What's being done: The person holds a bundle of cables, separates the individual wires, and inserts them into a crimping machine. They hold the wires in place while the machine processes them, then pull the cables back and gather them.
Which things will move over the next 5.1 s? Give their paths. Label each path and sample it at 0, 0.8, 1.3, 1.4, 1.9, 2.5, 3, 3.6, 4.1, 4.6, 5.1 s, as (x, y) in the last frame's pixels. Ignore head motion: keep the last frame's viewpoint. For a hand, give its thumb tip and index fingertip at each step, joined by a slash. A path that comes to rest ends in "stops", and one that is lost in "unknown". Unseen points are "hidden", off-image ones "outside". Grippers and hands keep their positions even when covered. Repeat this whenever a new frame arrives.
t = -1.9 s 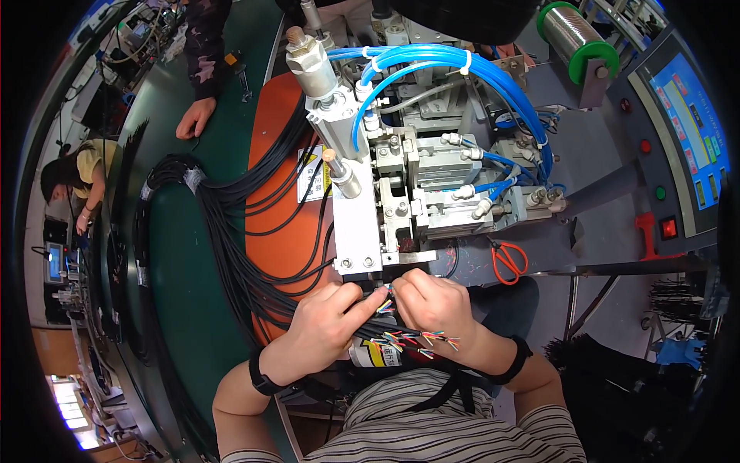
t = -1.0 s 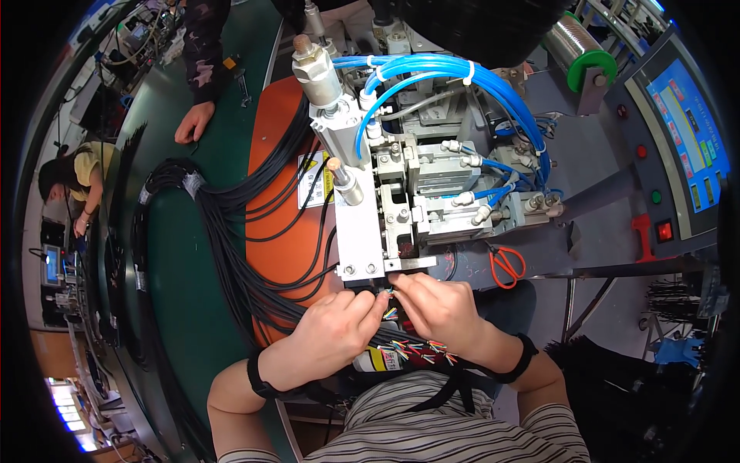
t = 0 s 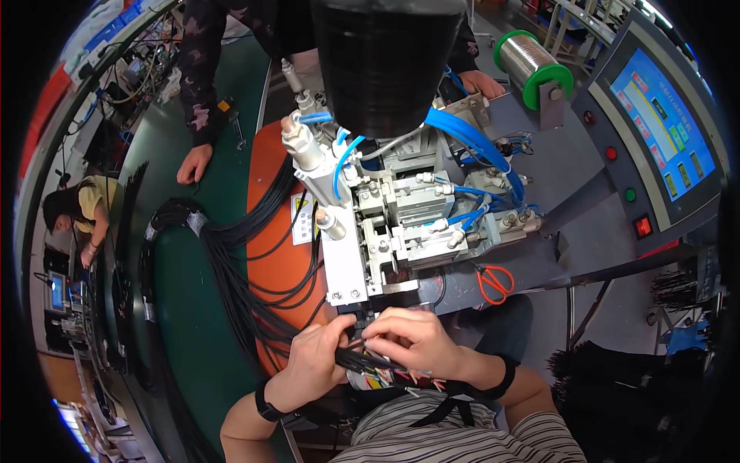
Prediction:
left hand: (351, 345)/(352, 329) (357, 340)/(363, 325) (356, 346)/(354, 331) (358, 348)/(355, 332) (360, 346)/(357, 331) (354, 351)/(360, 332) (345, 345)/(357, 311) (348, 340)/(364, 311) (348, 339)/(365, 311) (329, 334)/(331, 315) (357, 346)/(355, 328)
right hand: (373, 342)/(369, 327) (376, 332)/(367, 322) (361, 333)/(356, 321) (371, 329)/(360, 318) (376, 326)/(362, 320) (375, 322)/(377, 321) (377, 316)/(381, 315) (377, 314)/(381, 311) (374, 309)/(375, 304) (384, 318)/(384, 309) (372, 332)/(364, 322)

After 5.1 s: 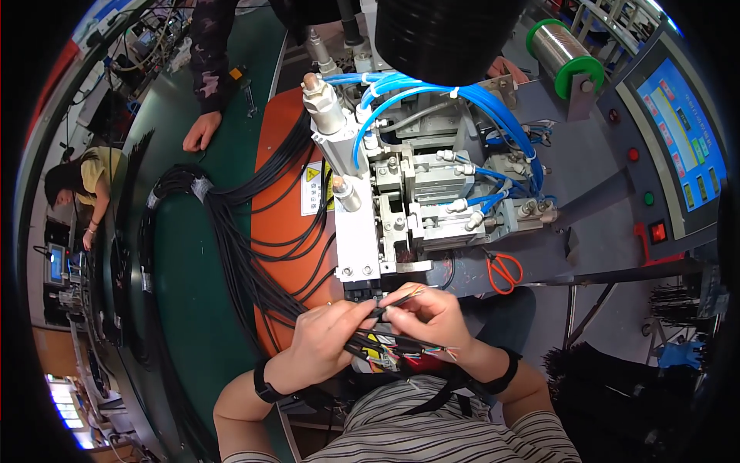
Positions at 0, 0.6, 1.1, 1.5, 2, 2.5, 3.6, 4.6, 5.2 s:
bundle of black cables with colored wire ends: (240, 275) (243, 280) (241, 279) (243, 281) (234, 278) (223, 291) (236, 281) (235, 279) (243, 278)
left hand: (371, 329)/(371, 308) (368, 336)/(378, 312) (372, 331)/(371, 321) (364, 341)/(369, 327) (367, 336)/(367, 309) (186, 158)/(178, 151) (349, 348)/(358, 327) (363, 338)/(373, 329) (374, 336)/(370, 326)
right hand: (389, 314)/(381, 302) (393, 317)/(383, 306) (384, 316)/(379, 299) (395, 317)/(379, 312) (373, 343)/(372, 330) (351, 403)/(340, 396) (382, 335)/(375, 314) (388, 325)/(376, 317) (394, 311)/(385, 298)

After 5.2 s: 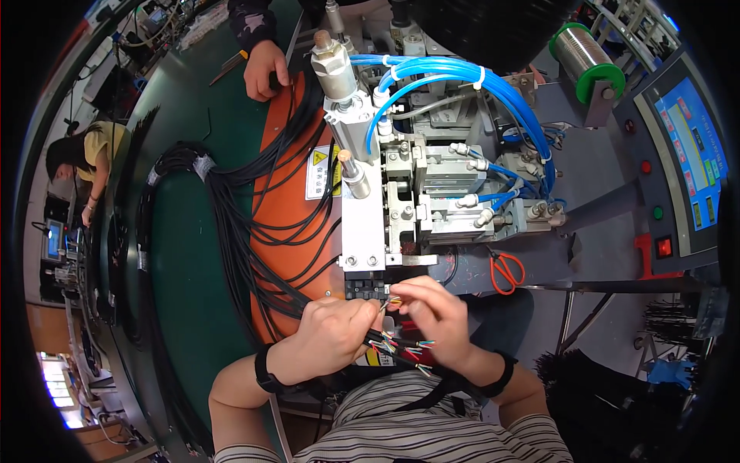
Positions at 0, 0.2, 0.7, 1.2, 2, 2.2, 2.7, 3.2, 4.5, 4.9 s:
left hand: (375, 329)/(372, 319) (372, 326)/(373, 319) (374, 318)/(373, 309) (371, 323)/(372, 313) (355, 316)/(373, 280) (355, 313)/(375, 279) (362, 306)/(383, 276) (359, 309)/(380, 280) (363, 325)/(370, 302) (367, 318)/(371, 304)
right hand: (398, 305)/(390, 290) (399, 304)/(386, 296) (397, 302)/(385, 297) (396, 305)/(384, 303) (393, 288)/(397, 285) (394, 286)/(396, 282) (396, 285)/(398, 280) (396, 285)/(397, 282) (391, 308)/(381, 294) (399, 294)/(388, 281)

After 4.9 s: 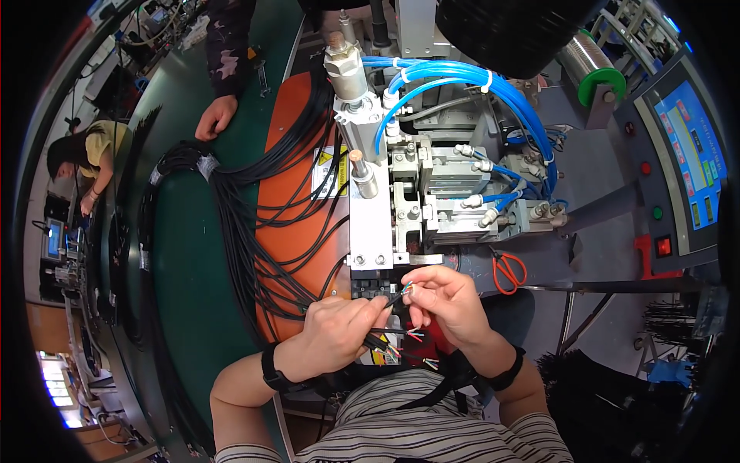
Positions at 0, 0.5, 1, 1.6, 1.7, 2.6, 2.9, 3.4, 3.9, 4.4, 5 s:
left hand: (382, 315)/(386, 301) (382, 321)/(389, 305) (380, 319)/(379, 306) (385, 317)/(383, 306) (384, 316)/(383, 305) (380, 328)/(385, 311) (373, 336)/(384, 322) (380, 328)/(389, 306) (372, 323)/(386, 287) (369, 317)/(392, 284) (371, 313)/(395, 285)
right hand: (414, 291)/(403, 278) (396, 308)/(389, 295) (400, 307)/(389, 292) (407, 300)/(396, 292) (409, 296)/(401, 288) (408, 302)/(394, 296) (410, 308)/(398, 306) (406, 302)/(412, 300) (407, 295)/(412, 291) (407, 290)/(412, 287) (408, 293)/(408, 285)

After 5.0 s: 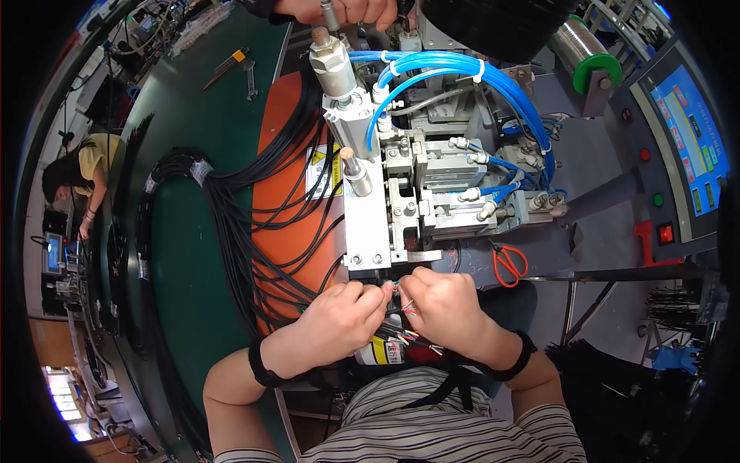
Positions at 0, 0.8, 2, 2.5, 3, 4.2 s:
bundle of black cables with colored wire ends: (236, 265) (236, 264) (244, 251) (222, 267) (180, 302) (215, 286)
left hand: (368, 316)/(392, 287) (370, 314)/(389, 287) (387, 311)/(411, 281) (348, 321)/(371, 294) (302, 392)/(306, 378) (352, 357)/(366, 334)
right hand: (406, 294)/(405, 286) (404, 295)/(403, 289) (418, 277)/(420, 281) (395, 289)/(397, 302) (353, 379)/(342, 383) (394, 345)/(389, 317)

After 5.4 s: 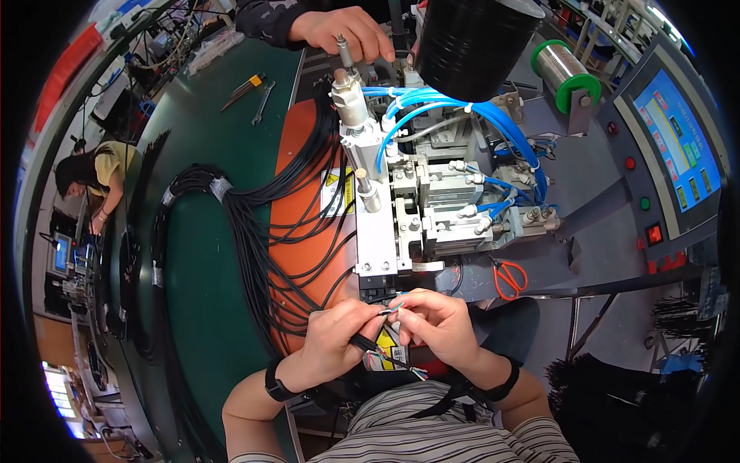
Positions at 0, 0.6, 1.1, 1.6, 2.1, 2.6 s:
bundle of black cables with colored wire ends: (256, 273) (259, 273) (256, 275) (260, 276) (262, 271) (273, 255)
left hand: (380, 322)/(383, 309) (383, 321)/(384, 309) (379, 328)/(382, 320) (385, 329)/(385, 321) (382, 327)/(389, 311) (365, 313)/(385, 285)
right hand: (401, 315)/(389, 305) (403, 311)/(390, 305) (399, 318)/(390, 309) (403, 311)/(394, 307) (411, 312)/(409, 314) (429, 282)/(430, 275)

